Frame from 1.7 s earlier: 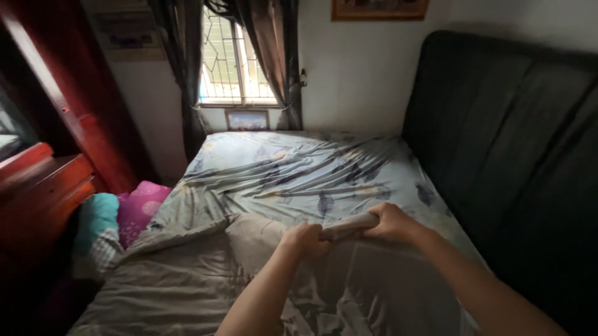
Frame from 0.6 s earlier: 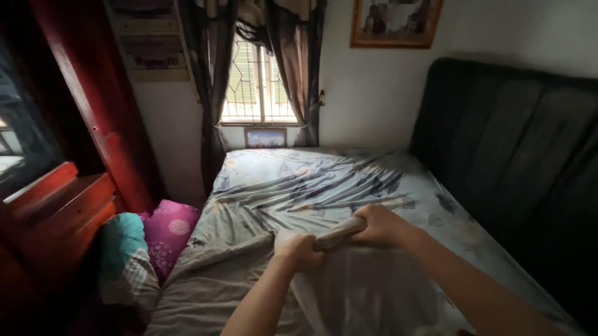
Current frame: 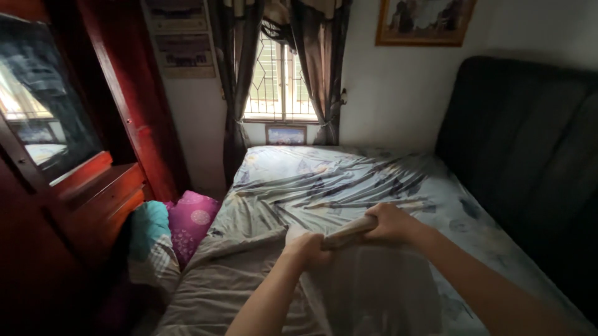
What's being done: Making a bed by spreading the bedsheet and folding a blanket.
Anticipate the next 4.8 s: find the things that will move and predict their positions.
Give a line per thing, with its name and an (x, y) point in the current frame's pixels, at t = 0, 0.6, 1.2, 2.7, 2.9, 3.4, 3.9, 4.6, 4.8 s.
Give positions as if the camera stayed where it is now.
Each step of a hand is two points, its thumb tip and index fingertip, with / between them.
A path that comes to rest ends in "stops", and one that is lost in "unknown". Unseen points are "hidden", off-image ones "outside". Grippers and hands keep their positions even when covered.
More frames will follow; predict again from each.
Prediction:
grey and teal blanket: (322, 289) (323, 285) (277, 287) (252, 251) (246, 253) (247, 234) (263, 222) (203, 225) (199, 231)
left hand: (331, 252)/(320, 249) (331, 252)/(321, 248) (277, 248)/(276, 244) (253, 157)/(252, 149) (254, 147)/(254, 136) (249, 179)/(259, 151) (232, 195)/(237, 188) (222, 142)/(228, 135) (228, 145)/(231, 139)
right hand: (358, 242)/(366, 229) (360, 233)/(365, 221) (295, 236)/(310, 224) (236, 210)/(268, 141) (247, 171)/(274, 157) (248, 148)/(265, 136) (241, 140)/(261, 122) (180, 159)/(188, 147) (186, 155)/(200, 154)

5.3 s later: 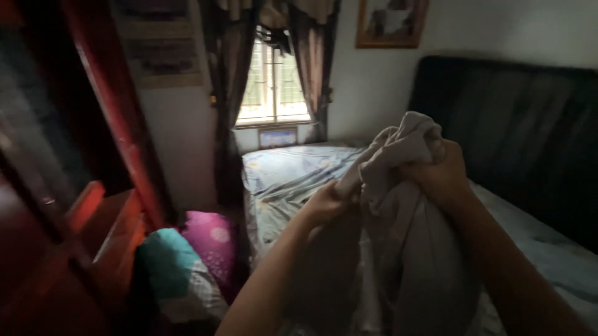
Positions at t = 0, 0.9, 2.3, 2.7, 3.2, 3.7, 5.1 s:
grey and teal blanket: (388, 247) (354, 235) (210, 194) (178, 190) (152, 173) (166, 190) (186, 262)
left hand: (354, 200)/(353, 186) (304, 144)/(301, 144) (53, 105)/(60, 100) (49, 98)/(53, 95) (27, 77)/(28, 75) (73, 98)/(71, 97) (212, 198)/(214, 192)
right hand: (400, 164)/(399, 149) (359, 147)/(365, 137) (108, 100)/(110, 82) (111, 99)/(109, 81) (98, 77)/(96, 71) (103, 100)/(105, 90) (243, 195)/(249, 189)

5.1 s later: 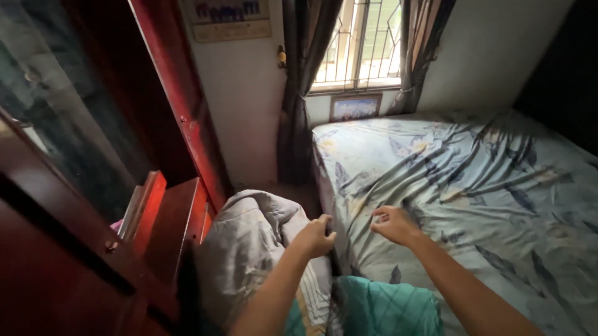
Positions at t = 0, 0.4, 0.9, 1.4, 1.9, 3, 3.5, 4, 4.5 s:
grey and teal blanket: (257, 266) (257, 266) (257, 266) (257, 266) (277, 276) (284, 275) (305, 280) stops
left hand: (336, 234)/(330, 220) (377, 238)/(373, 218) (403, 263)/(403, 247) (402, 274)/(401, 264) (395, 286)/(386, 279) (290, 202)/(287, 195) (308, 193)/(311, 166) (443, 234)/(455, 197) outside
right hand: (372, 226)/(375, 213) (392, 232)/(398, 220) (408, 261)/(417, 249) (403, 276)/(414, 271) (398, 296)/(409, 290) (312, 207)/(316, 202) (357, 219)/(363, 197) outside outside

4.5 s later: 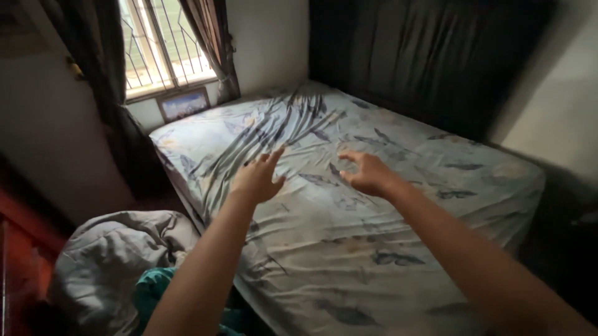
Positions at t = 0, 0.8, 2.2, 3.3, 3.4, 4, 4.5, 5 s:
left hand: (284, 178)/(281, 145) (299, 164)/(288, 136) (340, 157)/(318, 133) (365, 137)/(343, 115) (366, 135)/(344, 113) (376, 132)/(356, 111) (405, 117)/(387, 99) (403, 109)/(383, 92)
right hand: (341, 175)/(340, 155) (348, 146)/(345, 132) (378, 140)/(367, 127) (408, 114)/(395, 104) (412, 113)/(400, 103) (425, 107)/(412, 97) (443, 92)/(429, 84) (445, 87)/(432, 78)

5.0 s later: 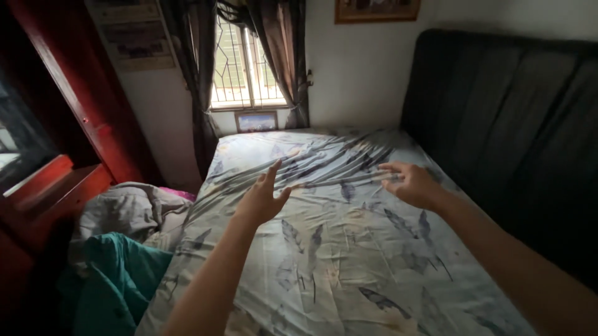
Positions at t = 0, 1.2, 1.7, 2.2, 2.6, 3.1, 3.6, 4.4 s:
leaf-patterned bedsheet: (316, 229) (316, 229) (316, 229) (316, 229) (316, 229) (316, 229) (316, 229) (356, 212)
left hand: (289, 190)/(276, 160) (344, 176)/(331, 153) (377, 176)/(363, 154) (382, 173)/(370, 155) (379, 173)/(368, 157) (376, 194)/(367, 182) (394, 211)/(381, 205) (396, 204)/(396, 204)
right hand: (383, 185)/(381, 166) (442, 163)/(437, 149) (466, 163)/(460, 149) (463, 167)/(456, 158) (440, 169)/(435, 161) (436, 181)/(432, 176) (425, 217)/(423, 208) (434, 206)/(434, 206)

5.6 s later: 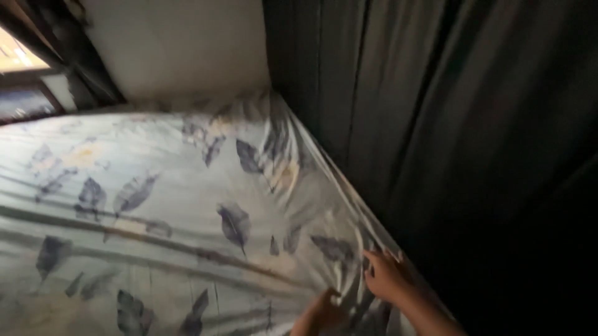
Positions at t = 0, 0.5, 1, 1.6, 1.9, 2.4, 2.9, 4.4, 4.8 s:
leaf-patterned bedsheet: (187, 243) outside stops
left hand: (343, 308)/(340, 298) (272, 277)/(255, 243) (51, 327)/(14, 250) outside unknown
right hand: (365, 270)/(365, 253) (363, 251)/(360, 214) outside/(292, 318) unknown

